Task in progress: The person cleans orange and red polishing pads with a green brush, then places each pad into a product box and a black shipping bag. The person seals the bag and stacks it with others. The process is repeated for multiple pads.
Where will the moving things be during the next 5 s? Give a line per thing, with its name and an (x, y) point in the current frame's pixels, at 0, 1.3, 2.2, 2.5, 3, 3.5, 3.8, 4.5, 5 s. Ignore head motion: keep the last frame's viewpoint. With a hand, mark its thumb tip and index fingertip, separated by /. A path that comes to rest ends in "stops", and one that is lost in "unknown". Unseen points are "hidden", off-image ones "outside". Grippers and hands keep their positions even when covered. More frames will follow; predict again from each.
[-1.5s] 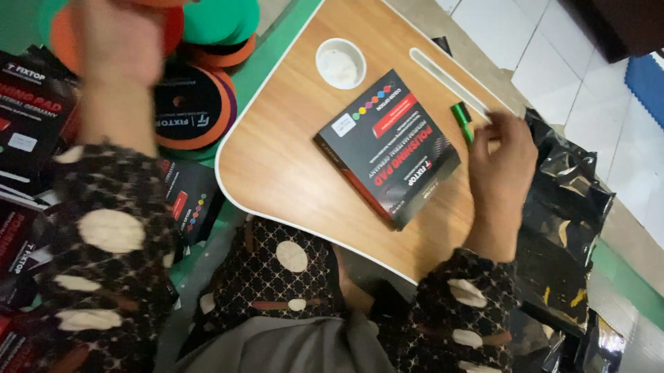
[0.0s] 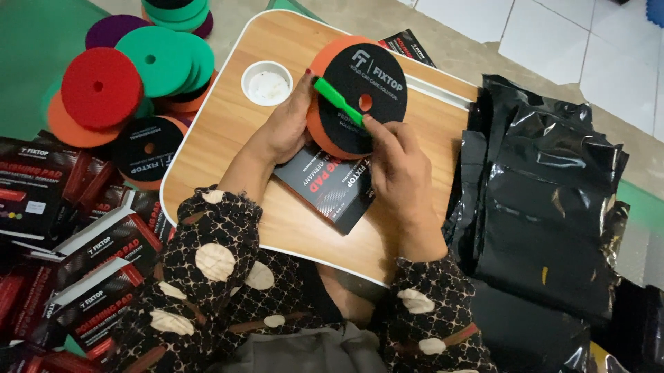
orange polishing pad: (359, 98) (325, 62) (353, 92) (421, 71) (371, 84) (369, 94) (372, 100) (347, 62) (337, 55)
green brush: (355, 115) (342, 118) (365, 123) (505, 94) (440, 84) (432, 93) (383, 100) (400, 104) (411, 101)
left hand: (311, 69)/(355, 66) (265, 53)/(302, 36) (300, 67)/(337, 66) (304, 77)/(326, 45) (341, 115)/(341, 72) (346, 118)/(345, 73) (347, 126)/(348, 78) (323, 91)/(317, 54) (315, 83)/(310, 51)
right hand: (388, 146)/(376, 114) (377, 151)/(362, 122) (365, 152)/(377, 112) (442, 123)/(444, 120) (436, 127)/(438, 97) (437, 124)/(437, 101) (404, 134)/(399, 105) (413, 137)/(410, 107) (418, 130)/(418, 104)

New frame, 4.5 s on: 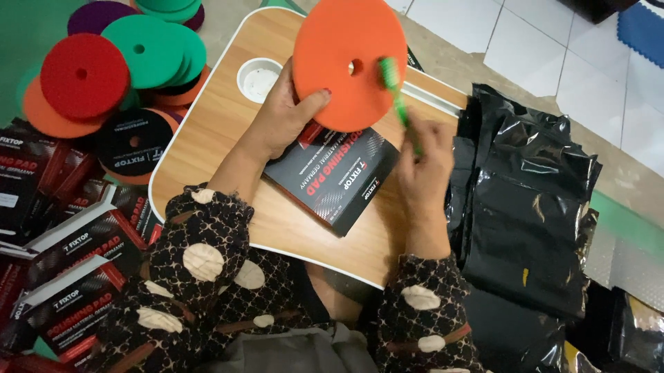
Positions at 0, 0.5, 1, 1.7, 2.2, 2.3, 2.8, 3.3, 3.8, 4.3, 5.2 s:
orange polishing pad: (351, 64) (341, 56) (352, 74) (368, 94) (445, 86) (446, 88) (454, 93) (479, 89) (549, 99) (461, 119) (437, 134)
green brush: (400, 108) (411, 106) (417, 115) (422, 140) (426, 161) stops
black polishing pad box: (331, 168) (331, 168) (331, 168) (331, 168) (331, 168) (331, 168) (340, 177) (340, 160) (350, 167) (367, 202) (363, 208)
left hand: (326, 91)/(320, 54) (319, 83)/(314, 51) (325, 94)/(323, 57) (332, 99)/(332, 51) (336, 221)/(364, 161) (326, 234)/(367, 197) (343, 227)/(358, 206) (267, 94)/(266, 78) (279, 96)/(267, 105) (311, 112)/(327, 79) (317, 109)/(344, 98)
right hand: (410, 140)/(408, 111) (415, 134)/(416, 109) (422, 144)/(425, 115) (401, 135)/(431, 100) (445, 126)/(469, 112) (446, 125)/(470, 113) (453, 123)/(477, 117) (466, 133)/(490, 125) (515, 156)/(605, 145) (491, 168)/(603, 156) (508, 181)/(559, 124)

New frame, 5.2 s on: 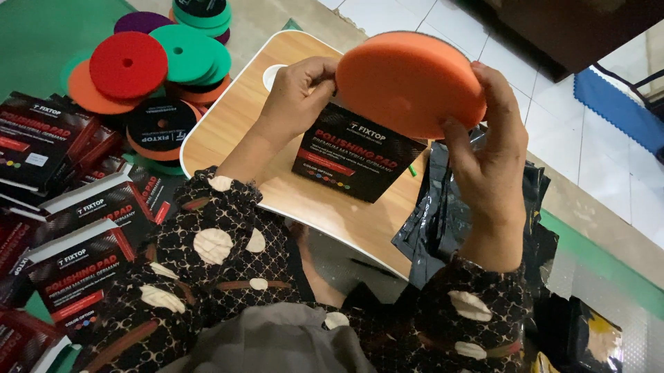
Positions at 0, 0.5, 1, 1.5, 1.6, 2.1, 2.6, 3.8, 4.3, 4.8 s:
orange polishing pad: (411, 85) (400, 97) (374, 106) hidden hidden hidden hidden hidden hidden hidden
black polishing pad box: (359, 152) (360, 154) (351, 157) (344, 166) (348, 160) (354, 162) (362, 157) (360, 167) (358, 167) (329, 179)
left hand: (331, 83)/(351, 75) (339, 84)/(365, 72) (340, 76)/(354, 67) (338, 97)/(351, 85) (339, 99)/(352, 85) (344, 108)/(334, 98) (345, 115)/(343, 83) (352, 131)/(335, 118) (355, 129)/(338, 117) (358, 169)/(348, 145)
right hand: (454, 121)/(476, 73) (452, 119)/(448, 60) (414, 134)/(415, 94) (375, 148)/(381, 137) (386, 145)/(397, 126) (426, 132)/(421, 127) (436, 137)/(431, 126) (421, 157)/(415, 154) (408, 165)/(412, 154) (401, 154)/(397, 149)

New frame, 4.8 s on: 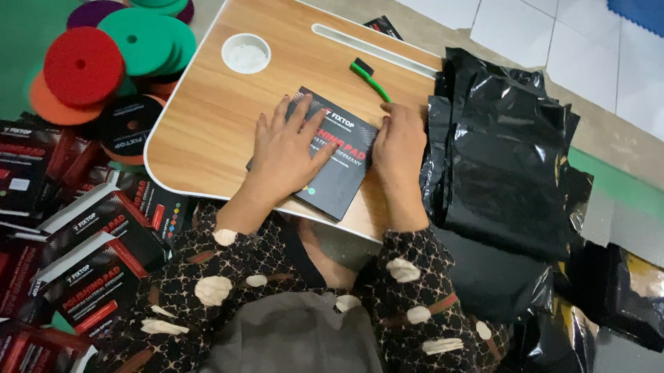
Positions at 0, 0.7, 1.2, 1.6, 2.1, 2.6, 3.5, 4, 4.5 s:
green brush: (375, 85) (411, 97) stops
black polishing pad box: (316, 155) (328, 138) (357, 132) (326, 119) stops
black plastic shipping bag: (506, 169) (506, 169) (506, 169) (515, 162) (521, 193) (612, 361) (359, 116) (305, 76) (293, 47)
left hand: (336, 143)/(323, 116) (338, 134)/(325, 103) (375, 124)/(358, 92) (472, 191)/(474, 156) (468, 193)/(464, 167) (479, 184)/(492, 144) (333, 68)/(333, 17) (257, 23)/outside (229, 31)/(229, 2)
right hand: (388, 116)/(383, 110) (375, 116)/(385, 125) (458, 195)/(476, 173) (468, 218)/(469, 211) (530, 297)/(515, 287) outside (402, 83)/(429, 58) (304, 172)/(305, 124) (372, 112)/(375, 107)

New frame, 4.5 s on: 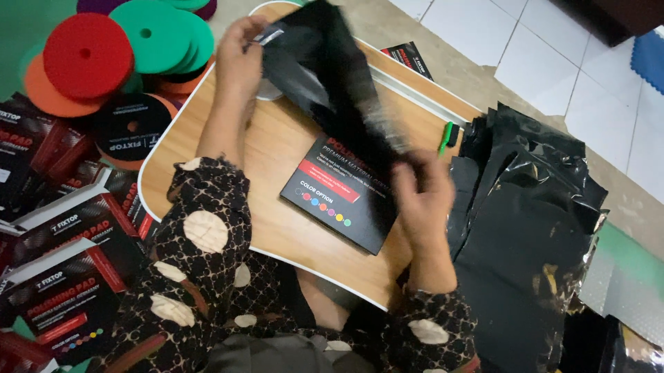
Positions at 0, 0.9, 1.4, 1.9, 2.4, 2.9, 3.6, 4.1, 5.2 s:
black polishing pad box: (345, 189) (345, 189) (345, 189) (345, 189) (345, 189) (345, 189) (345, 189) (345, 189) (443, 181)
black plastic shipping bag: (327, 83) (344, 101) (343, 88) (460, 98) (447, 152) (422, 155) (332, 106) (340, 95) (315, 80)
left hand: (258, 49)/(264, 21) (318, 91)/(308, 64) (288, 44)/(282, 22) (297, 117)/(314, 63) (321, 165)/(363, 86) (376, 132)/(389, 124) (249, 45)/(216, 21) (336, 111)/(336, 81) (348, 123)/(349, 113)
right hand: (402, 169)/(407, 165) (428, 162)/(422, 129) (441, 177)/(438, 154) (495, 154)/(515, 133) (468, 153)/(483, 147) (446, 152)/(468, 140) (433, 158)/(448, 147) (416, 161)/(430, 146) (482, 159)/(502, 148)

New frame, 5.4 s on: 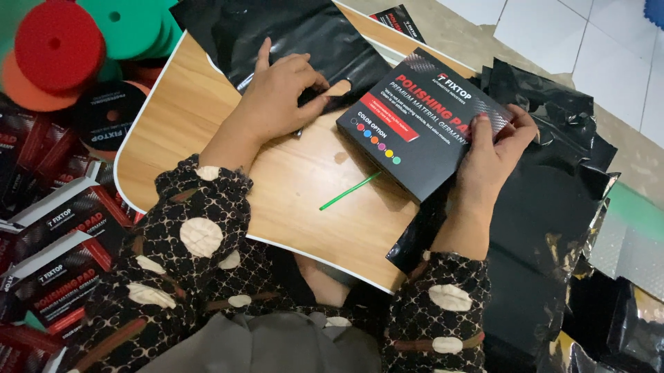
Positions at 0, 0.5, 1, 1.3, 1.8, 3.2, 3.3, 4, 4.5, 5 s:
black polishing pad box: (423, 124) (434, 116) (434, 115) (422, 120) (421, 113) (415, 120) (414, 121) (405, 124) (408, 127) (392, 111)
black plastic shipping bag: (285, 44) (283, 32) (281, 34) (281, 30) (306, 40) (300, 29) (301, 32) (286, 24) (289, 26) (283, 21)
left hand: (325, 103)/(324, 90) (310, 89)/(311, 77) (314, 94)/(308, 66) (323, 80)/(312, 62) (329, 105)/(329, 91) (317, 62)/(328, 50) (321, 65)/(331, 54) (321, 64)/(327, 52) (320, 61)/(325, 50) (319, 57)/(323, 41)
right hand: (486, 118)/(508, 109) (496, 120)/(524, 106) (492, 120)/(521, 104) (477, 124)/(506, 104) (343, 147)/(346, 139) (433, 122)/(479, 104) (428, 124)/(477, 103) (424, 130)/(480, 100) (441, 132)/(483, 103) (450, 120)/(465, 95)

